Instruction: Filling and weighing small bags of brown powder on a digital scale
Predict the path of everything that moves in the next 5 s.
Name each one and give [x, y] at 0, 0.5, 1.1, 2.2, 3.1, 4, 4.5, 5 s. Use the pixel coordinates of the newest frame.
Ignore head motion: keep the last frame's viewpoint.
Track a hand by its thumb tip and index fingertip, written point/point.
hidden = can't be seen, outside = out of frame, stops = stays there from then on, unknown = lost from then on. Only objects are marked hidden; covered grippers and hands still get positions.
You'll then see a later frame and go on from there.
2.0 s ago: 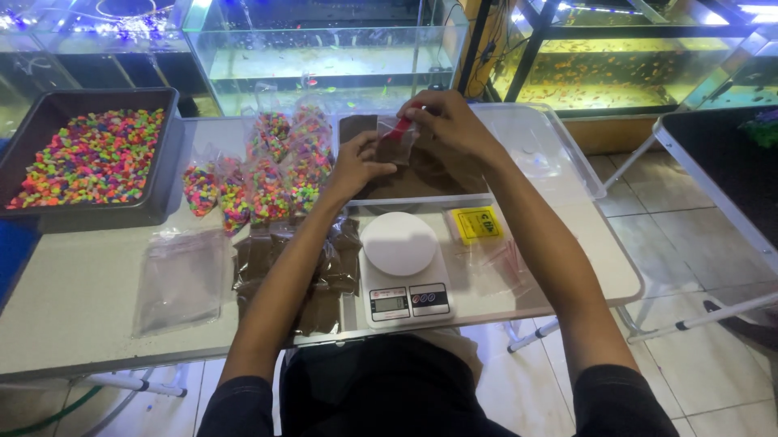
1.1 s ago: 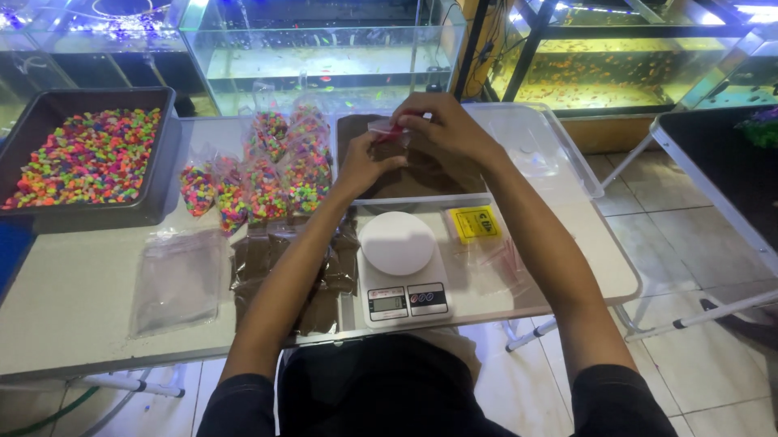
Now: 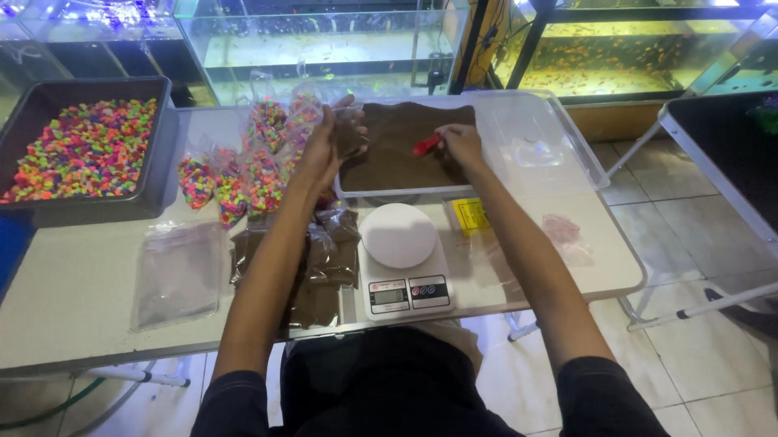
red plastic measuring spoon: [429, 143] [418, 144] [414, 117] [395, 122] hidden [428, 123] [388, 127] [415, 99]
small zip bag of brown powder: [349, 131] [353, 126] [366, 129] [377, 147] [348, 130] [371, 137] [378, 135] [368, 143]
left hand: [325, 103]/[351, 96] [363, 129]/[356, 105] [386, 141]/[368, 110] [362, 120]/[399, 116] [362, 133]/[352, 106] [388, 154]/[372, 118] [377, 124]/[384, 113] [335, 115]/[382, 123]
right hand: [441, 130]/[436, 128] [429, 135]/[420, 134] [428, 108]/[415, 108] [410, 97]/[403, 106] [461, 140]/[463, 144] [444, 117]/[432, 114] [402, 121]/[390, 119] [446, 86]/[432, 86]

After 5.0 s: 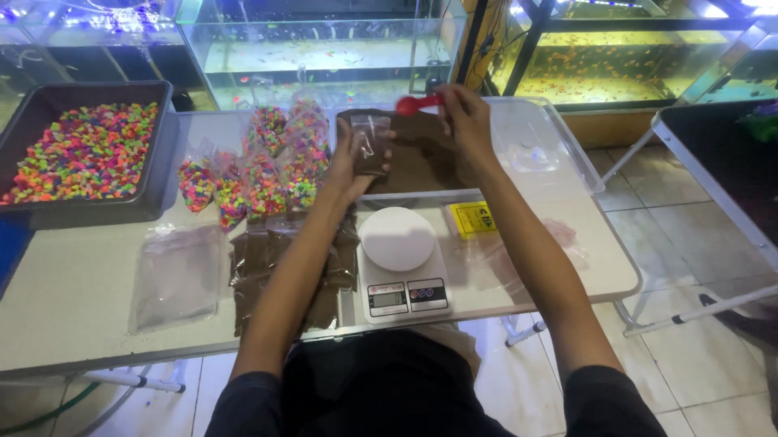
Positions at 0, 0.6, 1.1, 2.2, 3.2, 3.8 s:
red plastic measuring spoon: [418, 103] [498, 177] hidden [496, 184] stops
small zip bag of brown powder: [371, 146] [362, 150] [385, 171] [442, 267] [379, 231] [392, 216]
left hand: [339, 118]/[384, 127] [365, 140]/[374, 131] [405, 174]/[395, 146] [398, 177]/[412, 165] [398, 240]/[388, 217] [397, 244]/[376, 206]
right hand: [448, 91]/[434, 90] [491, 183]/[493, 178] [466, 189]/[482, 165] [418, 274]/[425, 268] [390, 251]/[389, 257] [398, 237]/[397, 235]

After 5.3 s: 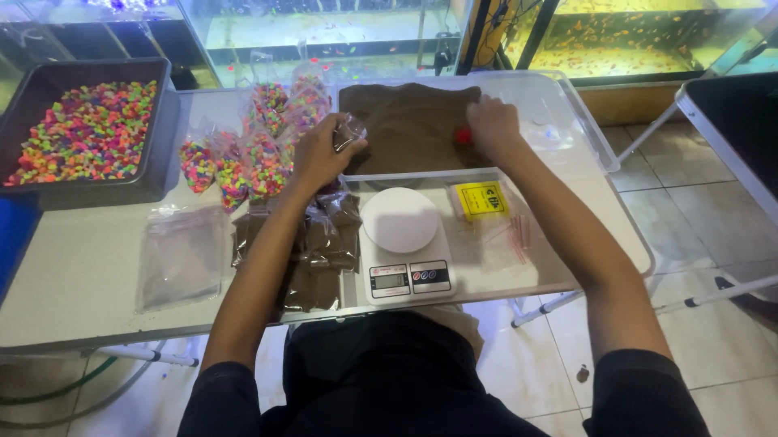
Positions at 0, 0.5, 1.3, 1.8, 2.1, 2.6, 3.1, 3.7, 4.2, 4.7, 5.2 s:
red plastic measuring spoon: [464, 136] [393, 137] [384, 105] [450, 145] [497, 162] [495, 168] stops
small zip bag of brown powder: [350, 132] [352, 141] [377, 133] [352, 126] [351, 125] [410, 172] [400, 220] [400, 222] [393, 221] [374, 209] [407, 192]
left hand: [366, 147]/[347, 122] [365, 155]/[352, 130] [381, 150]/[372, 108] [368, 135]/[353, 110] [374, 139]/[348, 105] [431, 191]/[411, 144] [404, 210]/[396, 195] [396, 207]/[393, 204] [391, 197]/[392, 207] [358, 181]/[363, 188] [368, 184]/[353, 164]
right hand: [480, 128]/[478, 125] [402, 134]/[405, 128] [399, 103]/[402, 87] [460, 145]/[461, 129] [503, 158]/[507, 152] [428, 181]/[432, 151] [417, 198]/[419, 219] [401, 202]/[401, 199] [383, 211]/[390, 209] [421, 204]/[422, 209] [405, 207]/[415, 192]

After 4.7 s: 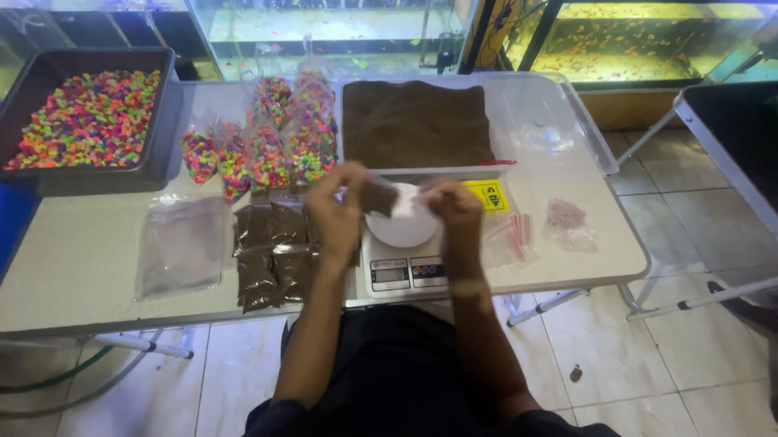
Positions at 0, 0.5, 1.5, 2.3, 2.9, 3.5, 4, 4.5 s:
small zip bag of brown powder: [379, 195] [411, 182] [400, 212] [400, 212] [399, 214] [404, 204] [402, 211] [406, 212]
left hand: [363, 170]/[368, 176] [372, 173]/[357, 154] [358, 233]/[354, 201] [296, 239]/[288, 218] [340, 243]/[332, 219] [403, 195]/[404, 195] [408, 204]/[400, 200] [408, 200]/[417, 196]
right hand: [425, 194]/[425, 199] [408, 198]/[418, 184] [483, 255]/[479, 259] [488, 257]/[480, 253] [402, 227]/[409, 205] [395, 225]/[418, 186] [408, 207]/[414, 185] [406, 206]/[415, 195]

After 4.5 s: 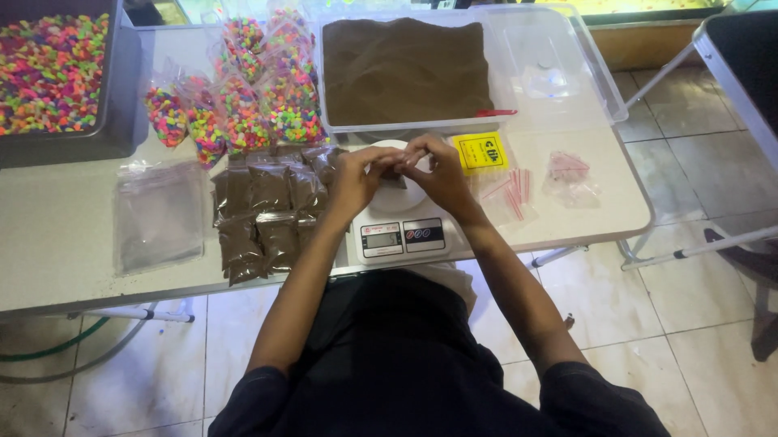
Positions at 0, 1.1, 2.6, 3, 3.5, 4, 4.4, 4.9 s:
red plastic measuring spoon: [496, 113] hidden [403, 77] [407, 97] [400, 118] [401, 119] [407, 120] [443, 89]
small zip bag of brown powder: [393, 171] [384, 157] [383, 155] [382, 154] [385, 156] [386, 153] stops
left hand: [396, 158]/[405, 153] [396, 156]/[380, 137] [391, 151]/[377, 131] [390, 150]/[372, 126] [398, 151]/[378, 124] [402, 147]/[381, 120] [399, 151]/[379, 122] [396, 147]/[392, 133]
right hand: [395, 164]/[404, 152] [469, 98]/[477, 86] [422, 64]/[421, 71] [429, 83]/[425, 88] [420, 100]/[416, 104] [422, 103]/[420, 101] [428, 109]/[429, 107] [450, 91]/[457, 80]

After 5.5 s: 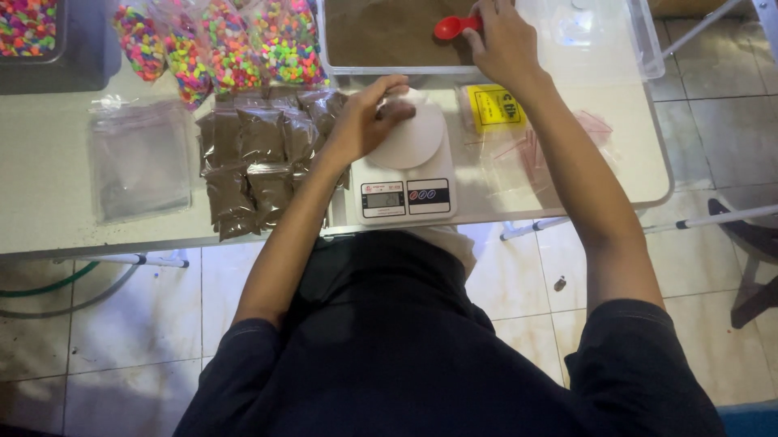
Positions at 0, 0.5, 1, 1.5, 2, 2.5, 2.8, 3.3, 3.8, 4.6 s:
red plastic measuring spoon: [458, 25] [454, 31] [418, 34] [425, 20] [414, 54] [400, 66] [441, 26] [514, 62] [534, 59] [534, 59]
small zip bag of brown powder: [395, 109] [390, 105] [389, 99] [388, 96] [387, 97] [387, 96] [387, 94] [381, 98] [398, 197] [401, 209]
left hand: [414, 109]/[408, 79] [389, 79]/[405, 80] [407, 95]/[397, 83] [407, 94]/[393, 78] [408, 92]/[391, 73] [407, 93]/[393, 71] [392, 85]/[395, 72] [377, 72]/[395, 73] [395, 184]/[395, 174] [403, 203]/[399, 199]
right hand: [467, 32]/[472, 14] [463, 35]/[471, 19] [417, 36]/[428, 24] [433, 24]/[436, 21] [424, 57]/[426, 46] [413, 56]/[422, 46] [463, 30]/[463, 16] [514, 59]/[529, 46] [412, 189]/[419, 188] [403, 204]/[422, 182]

